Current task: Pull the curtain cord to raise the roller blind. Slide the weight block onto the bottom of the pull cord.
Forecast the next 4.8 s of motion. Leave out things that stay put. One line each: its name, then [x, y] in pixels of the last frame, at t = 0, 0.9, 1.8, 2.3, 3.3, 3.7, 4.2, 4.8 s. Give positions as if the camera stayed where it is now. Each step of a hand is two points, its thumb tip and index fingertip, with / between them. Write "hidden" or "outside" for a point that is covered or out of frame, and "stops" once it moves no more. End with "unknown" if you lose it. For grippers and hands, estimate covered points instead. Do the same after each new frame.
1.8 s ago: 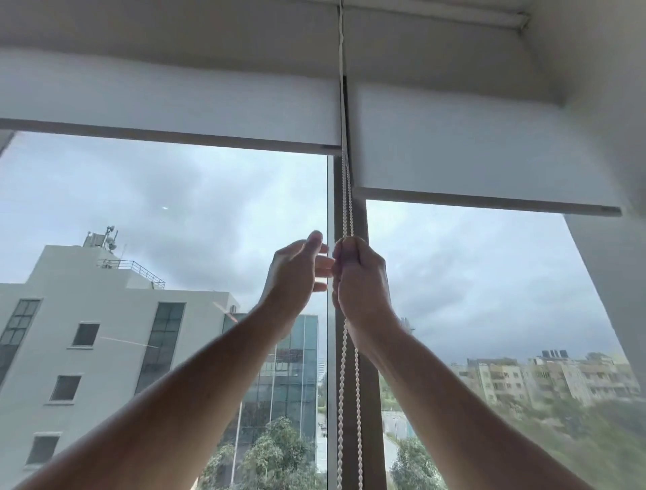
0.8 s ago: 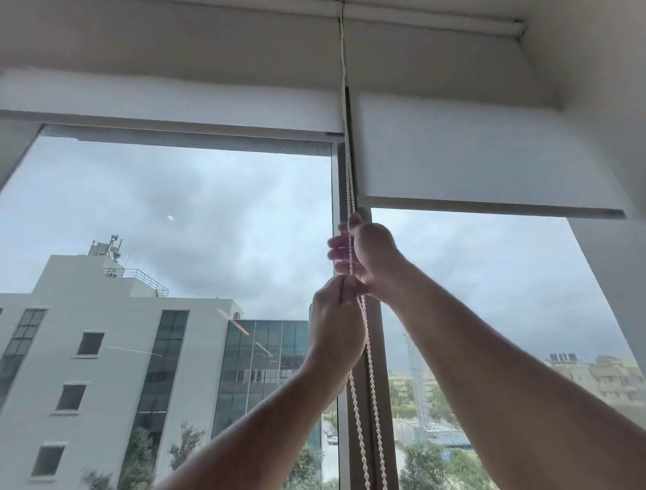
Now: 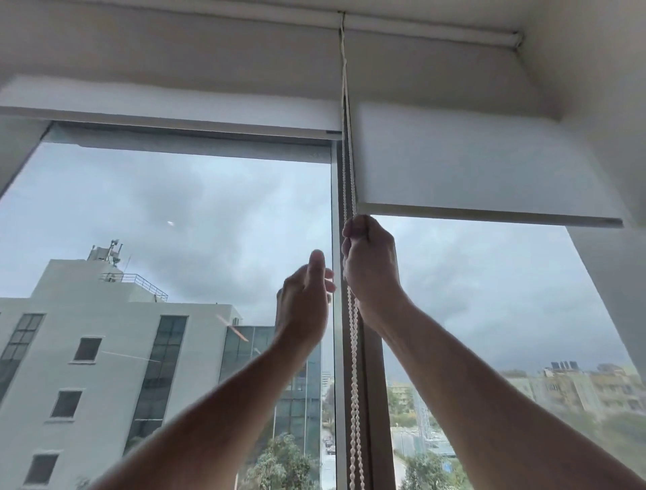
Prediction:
white beaded pull cord: [350, 258] [349, 269] [352, 255] [357, 245] [352, 356] [357, 445] outside outside
white roller blind: [172, 73] [180, 71] [158, 51] [170, 36] hidden hidden hidden hidden
left hand: [313, 249]/[339, 279] [347, 286]/[366, 305] [333, 266]/[345, 296] [365, 218]/[376, 238] [357, 361]/[364, 373] [366, 439]/[371, 454] outside outside
right hand: [356, 238]/[339, 239] [376, 270]/[352, 288] [362, 247]/[339, 238] [364, 269]/[352, 291] [349, 405]/[345, 428] outside outside outside

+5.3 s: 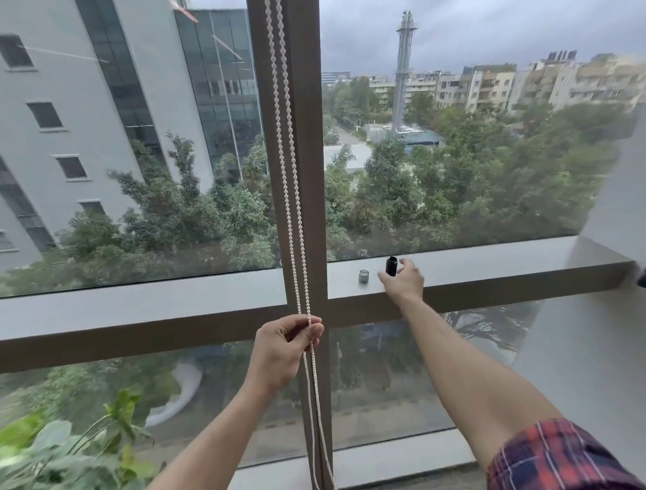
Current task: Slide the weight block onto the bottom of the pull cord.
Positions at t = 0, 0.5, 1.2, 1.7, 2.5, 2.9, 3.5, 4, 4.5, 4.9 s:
white beaded pull cord: [305, 278] [306, 287] [304, 286] [290, 297] [286, 300] [286, 295] [285, 286] [285, 292] [284, 293] [287, 297]
black cylindrical weight block: [392, 266] [386, 272] [290, 357] [243, 380] [219, 383] [209, 374] [240, 351] [240, 356] [238, 371] [229, 391]
small silvery casing cap: [363, 276] [363, 276] [363, 276] [363, 276] [363, 276] [363, 276] [363, 276] [364, 280] [336, 309] [312, 339]
left hand: [318, 326]/[321, 323] [319, 338]/[320, 335] [309, 346]/[310, 336] [301, 355]/[298, 329] [300, 364]/[297, 337] [307, 356]/[300, 328] [302, 353]/[293, 319] [299, 355]/[290, 322] [305, 355]/[296, 321] [308, 355]/[300, 322]
right hand: [381, 272]/[399, 263] [379, 277]/[385, 272] [308, 349]/[313, 339] [293, 355]/[294, 347] [290, 371]/[295, 348] [344, 321]/[345, 311] [356, 281]/[377, 271] [357, 283]/[365, 277] [325, 311]/[331, 300] [300, 347]/[311, 332]

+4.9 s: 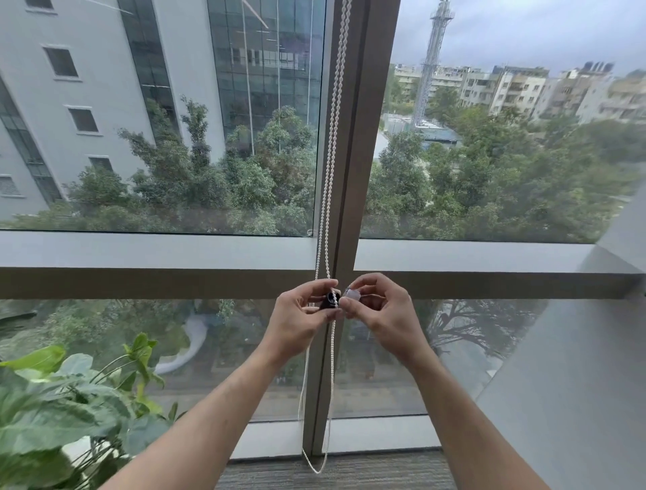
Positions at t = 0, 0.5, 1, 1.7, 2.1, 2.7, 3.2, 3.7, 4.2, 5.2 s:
white beaded pull cord: [328, 258] [328, 256] [325, 255] [319, 255] [319, 257] [327, 257] [327, 258] [321, 259] [324, 257] [321, 271]
black cylindrical weight block: [330, 301] [324, 302] [322, 304] [320, 303] [319, 312] [318, 315] [316, 317] [315, 318] [314, 324] [313, 330]
small silvery casing cap: [351, 296] [335, 297] [331, 297] [326, 295] [318, 294] [316, 293] [314, 296] [316, 305] [315, 310] [306, 317]
left hand: [342, 311]/[337, 282] [339, 311]/[335, 282] [340, 312]/[336, 283] [340, 312]/[337, 282] [332, 310]/[332, 288] [332, 307]/[333, 288] [329, 315]/[330, 291] [328, 325]/[329, 295] [324, 326]/[329, 302] [319, 335]/[322, 303]
right hand: [339, 301]/[350, 290] [341, 300]/[334, 277] [334, 301]/[330, 287] [332, 298]/[326, 283] [336, 307]/[321, 279] [324, 324]/[315, 275] [322, 332]/[313, 278] [321, 293]/[313, 297] [312, 305]/[295, 307] [318, 320]/[306, 312]

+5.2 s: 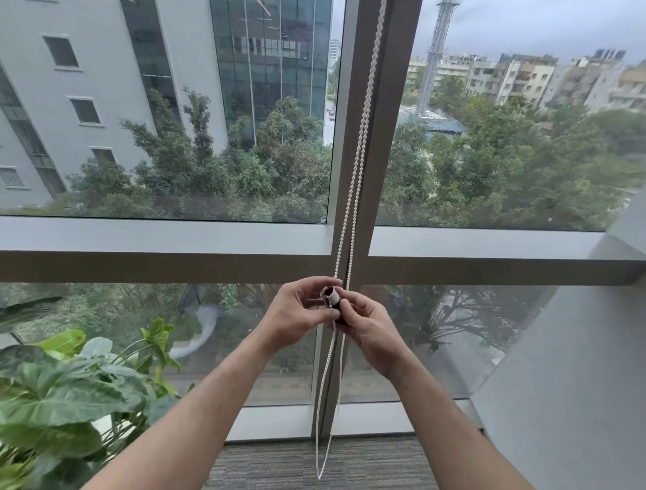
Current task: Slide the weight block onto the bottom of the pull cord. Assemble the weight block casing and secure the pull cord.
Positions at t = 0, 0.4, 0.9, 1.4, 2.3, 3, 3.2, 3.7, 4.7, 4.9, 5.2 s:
white beaded pull cord: [343, 253] [340, 262] [331, 281] [331, 308] [325, 358] [318, 387] [320, 390] [327, 390] [316, 392] stops
black cylindrical weight block: [336, 308] [350, 323] [346, 352] [336, 379] [335, 450] [327, 476] [326, 479] outside stops
small silvery casing cap: [330, 296] [331, 318] [328, 346] [326, 376] [333, 447] [326, 474] [325, 478] [313, 480] stops
left hand: [341, 313]/[345, 283] [338, 302]/[336, 292] [328, 328]/[329, 321] [326, 362]/[326, 359] [328, 417]/[328, 415] [326, 442]/[325, 437] [326, 446]/[326, 441] [324, 448]/[325, 446] [306, 472]/[301, 451] outside/[298, 474] outside
right hand: [340, 300]/[327, 293] [337, 323]/[334, 313] [335, 361]/[332, 351] [328, 405]/[327, 392] [322, 474]/[328, 457] outside/[328, 470] outside/[321, 477] [322, 489]/[320, 487] outside outside outside

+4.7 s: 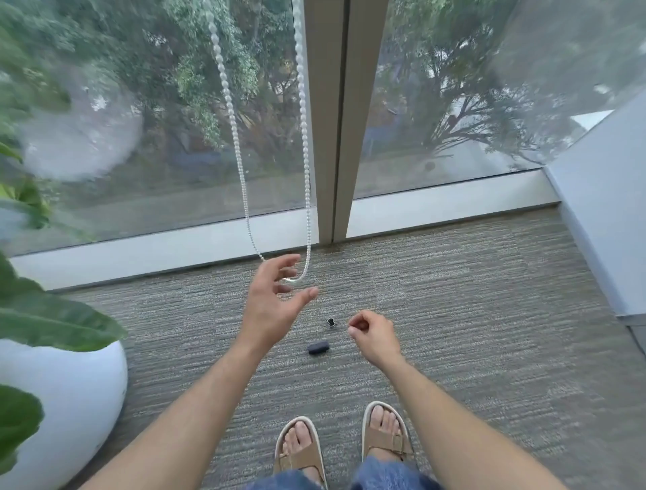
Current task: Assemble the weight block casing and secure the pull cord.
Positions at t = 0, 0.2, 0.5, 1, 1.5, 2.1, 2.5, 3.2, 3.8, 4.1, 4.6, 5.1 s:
black cylindrical weight block: [318, 349] [318, 349] [318, 349] [315, 345] [314, 356] [363, 393] hidden hidden hidden hidden hidden hidden
small silvery casing cap: [331, 322] [331, 322] [331, 322] [317, 339] [320, 353] [395, 390] hidden hidden hidden hidden hidden hidden
left hand: [317, 289]/[301, 260] [314, 313]/[304, 291] [326, 350]/[322, 326] [317, 351]/[319, 339] [318, 343]/[316, 336] [335, 309]/[329, 301] [344, 276]/[337, 262] unknown
right hand: [349, 329]/[348, 327] [345, 331]/[344, 327] [338, 330]/[338, 317] [328, 329]/[327, 317] [334, 322]/[334, 315] [353, 300]/[351, 296] [374, 261]/[362, 261] unknown

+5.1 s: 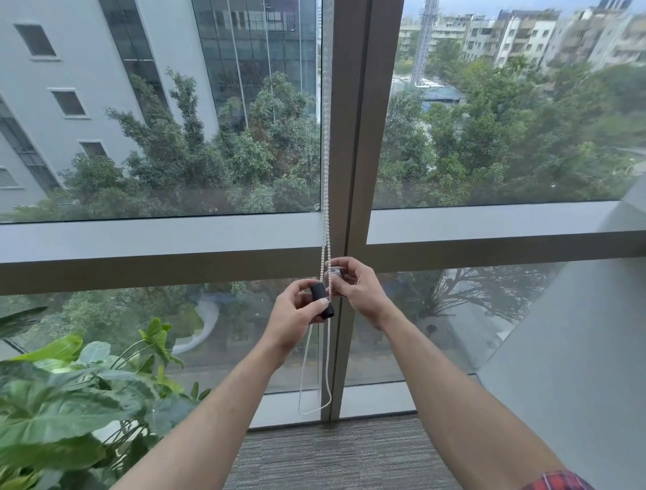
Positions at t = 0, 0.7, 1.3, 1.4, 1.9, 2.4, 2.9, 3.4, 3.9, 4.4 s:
white beaded pull cord: [327, 232] [355, 260] [359, 255] [359, 255] [343, 265] [338, 263] [343, 263] [352, 260] [347, 258] [346, 259]
black cylindrical weight block: [321, 300] [327, 306] [327, 305] [326, 307] [323, 309] [317, 312] [318, 314] [325, 313] stops
small silvery casing cap: [334, 272] [357, 295] [358, 304] [354, 306] stops
left hand: [324, 301]/[322, 286] [331, 304]/[321, 292] [331, 300]/[315, 296] [330, 302]/[314, 298] [328, 305]/[312, 301] [319, 308]/[306, 303] [322, 310]/[308, 301] [331, 308]/[315, 300] stops
right hand: [331, 277]/[327, 267] [353, 302]/[350, 289] [350, 311]/[351, 299] [347, 315]/[348, 302] [341, 318]/[341, 301] [343, 316]/[340, 302] [341, 317]/[342, 303] [344, 318]/[346, 303] [344, 320]/[347, 301] [342, 318]/[343, 298]

